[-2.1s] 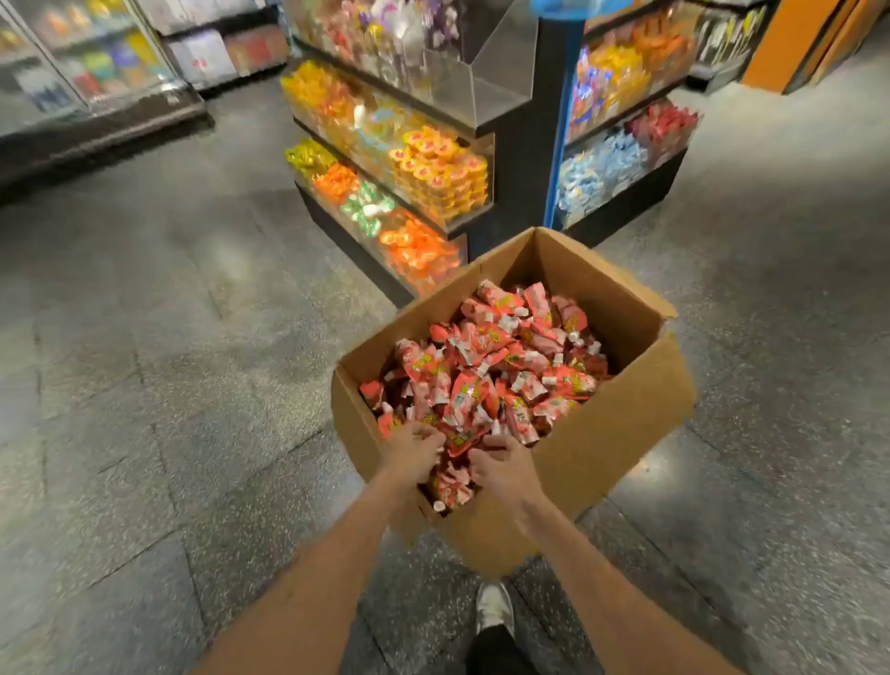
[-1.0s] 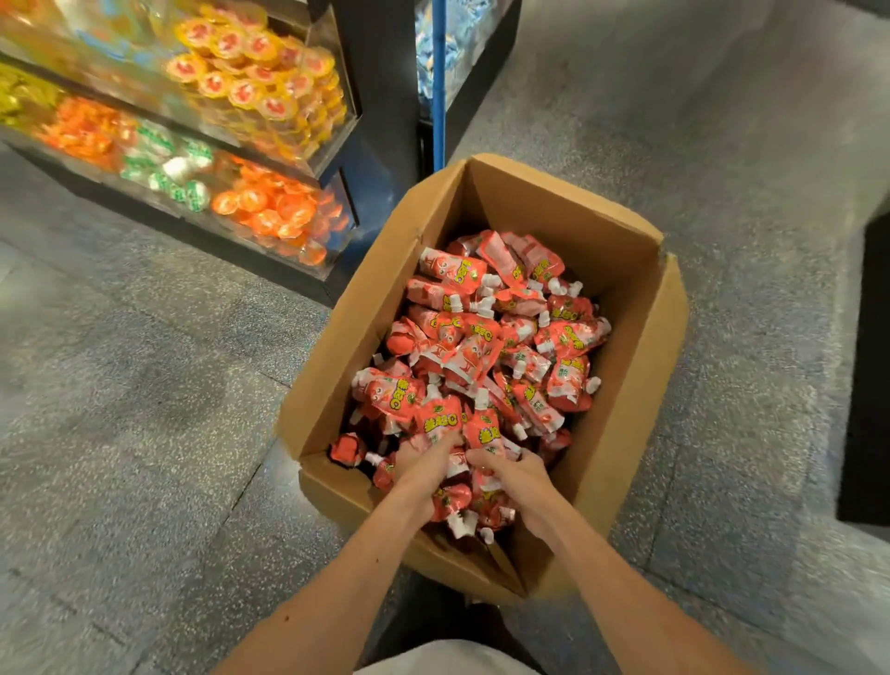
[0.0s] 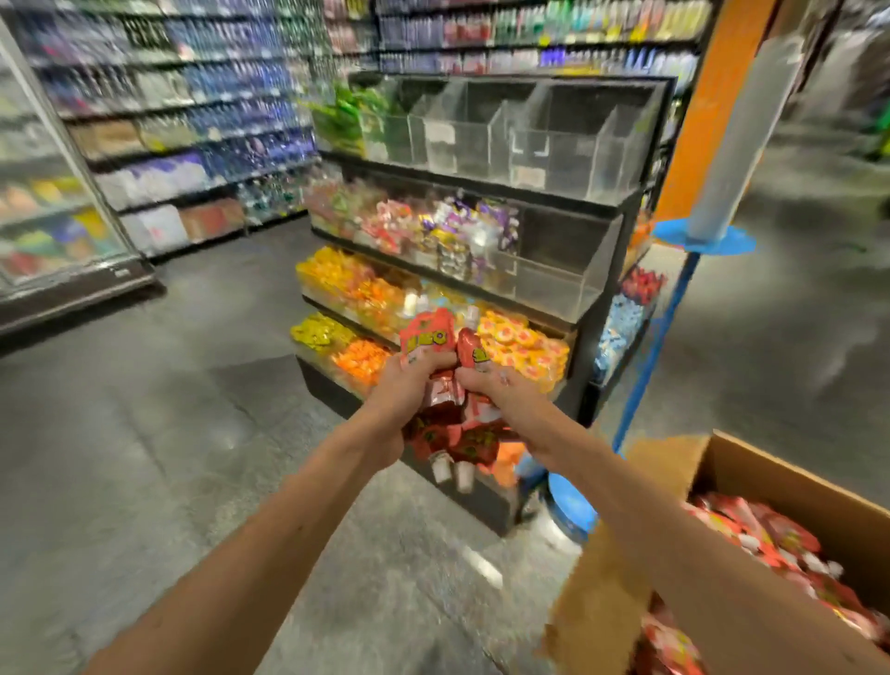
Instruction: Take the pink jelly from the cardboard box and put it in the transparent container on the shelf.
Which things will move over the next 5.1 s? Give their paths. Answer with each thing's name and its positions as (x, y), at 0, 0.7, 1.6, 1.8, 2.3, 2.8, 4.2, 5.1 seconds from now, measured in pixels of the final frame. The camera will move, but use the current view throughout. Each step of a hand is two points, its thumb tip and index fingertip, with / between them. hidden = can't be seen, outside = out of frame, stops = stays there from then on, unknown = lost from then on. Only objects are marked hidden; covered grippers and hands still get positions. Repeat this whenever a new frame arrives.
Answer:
bunch of pink jelly pouches: (448, 390) (353, 189) (410, 140) (426, 110) (469, 96) (485, 120) (478, 122) (484, 140)
left hand: (461, 354)/(455, 357) (358, 164)/(365, 169) (407, 133)/(414, 128) (423, 101)/(429, 96) (462, 82)/(466, 73) (462, 145)/(478, 140) (460, 134)/(458, 129) (470, 152)/(473, 140)
right hand: (449, 374)/(451, 383) (363, 165)/(352, 178) (406, 128)/(413, 135) (424, 95)/(431, 101) (469, 83)/(476, 90) (471, 95)/(480, 104) (480, 104)/(491, 111) (476, 125)/(493, 124)

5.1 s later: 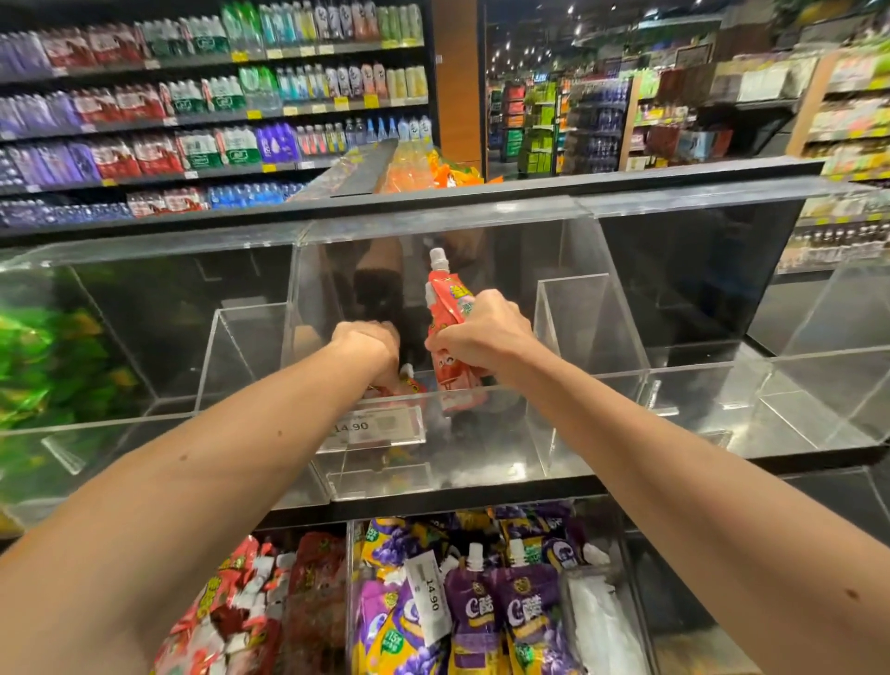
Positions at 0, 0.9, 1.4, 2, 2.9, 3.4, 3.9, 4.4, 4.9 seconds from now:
bunch of pink jelly pouches: (438, 355) (443, 367) (444, 403) (420, 424) stops
left hand: (405, 389)/(381, 348) (448, 391)/(422, 384) (434, 395)/(430, 394) (445, 383)/(447, 370) outside outside outside outside outside
right hand: (426, 340)/(463, 321) (442, 348)/(457, 345) (455, 415)/(464, 410) (470, 455)/(479, 454) outside outside outside outside outside

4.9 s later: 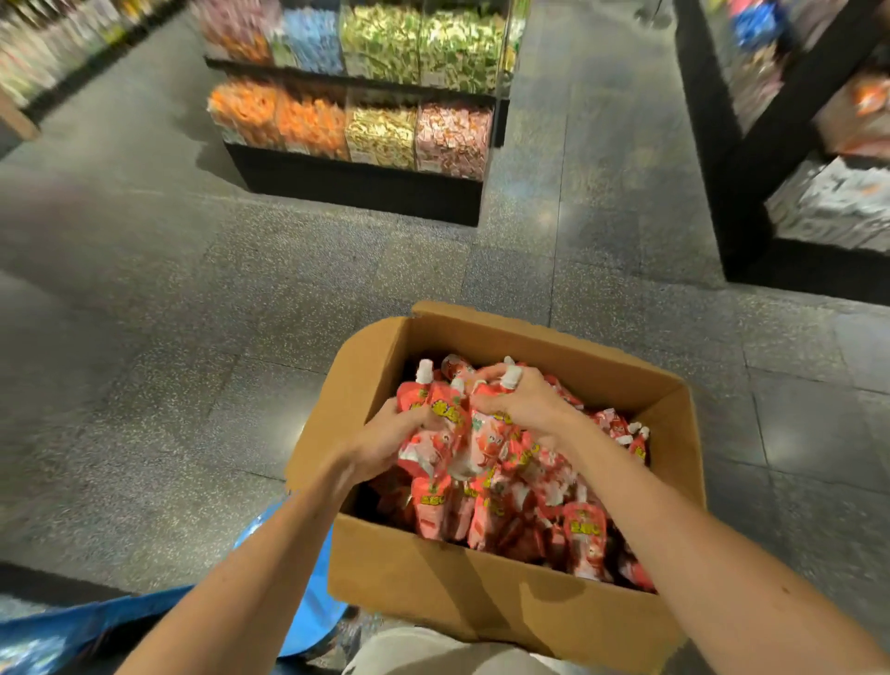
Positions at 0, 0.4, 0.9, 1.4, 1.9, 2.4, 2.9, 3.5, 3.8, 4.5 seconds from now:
bunch of pink jelly pouches: (456, 425) (452, 513) hidden hidden hidden hidden hidden hidden hidden hidden
left hand: (449, 431)/(438, 424) (433, 533)/(435, 498) unknown
right hand: (476, 408)/(475, 390) (468, 445)/(446, 408) unknown

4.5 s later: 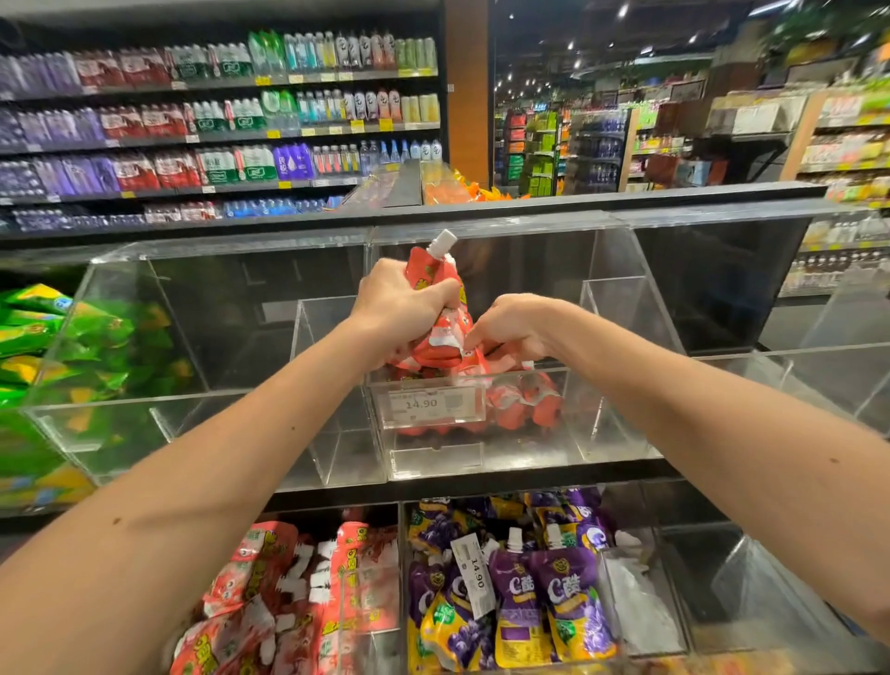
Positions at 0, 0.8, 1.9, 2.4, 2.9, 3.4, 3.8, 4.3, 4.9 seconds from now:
bunch of pink jelly pouches: (438, 320) (417, 305) (467, 378) (465, 392) (458, 405) (460, 417) stops
left hand: (456, 292)/(446, 306) (446, 279)/(429, 291) (481, 336)/(446, 368) (473, 379)/(454, 359) (447, 393)/(438, 384) (464, 352)/(455, 319) (688, 451)/(700, 461) outside outside
right hand: (467, 355)/(469, 356) (433, 392)/(443, 384) (510, 387)/(519, 384) (516, 374)/(524, 378) (515, 380)/(516, 377) (498, 371)/(526, 363) (759, 554)/(761, 567) outside outside

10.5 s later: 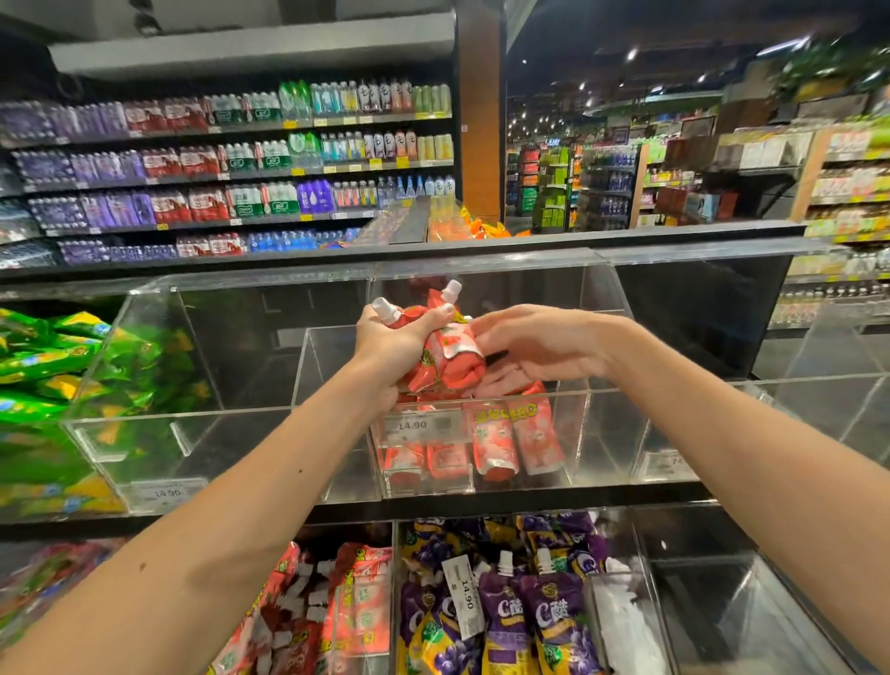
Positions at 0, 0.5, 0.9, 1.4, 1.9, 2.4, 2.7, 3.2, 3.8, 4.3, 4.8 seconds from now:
bunch of pink jelly pouches: (438, 348) (437, 342) (423, 341) (423, 350) (423, 338) (444, 318) (434, 313) (420, 316) (419, 285) (439, 299) (435, 313)
left hand: (459, 304)/(413, 313) (454, 325)/(441, 300) (455, 321)/(432, 297) (462, 335)/(437, 320) (441, 316)/(441, 309) (454, 328)/(443, 285) (449, 325)/(441, 281) (444, 316)/(435, 284) (442, 287)/(427, 250) (462, 302)/(447, 269) (458, 320)/(444, 288)
right hand: (467, 354)/(446, 348) (469, 362)/(483, 366) (429, 340)/(461, 338) (444, 357)/(443, 328) (422, 352)/(430, 339) (447, 320)/(446, 311) (473, 326)/(451, 319) (450, 347)/(456, 346) (417, 376)/(407, 368) (485, 386)/(469, 371) (448, 369)/(453, 366)

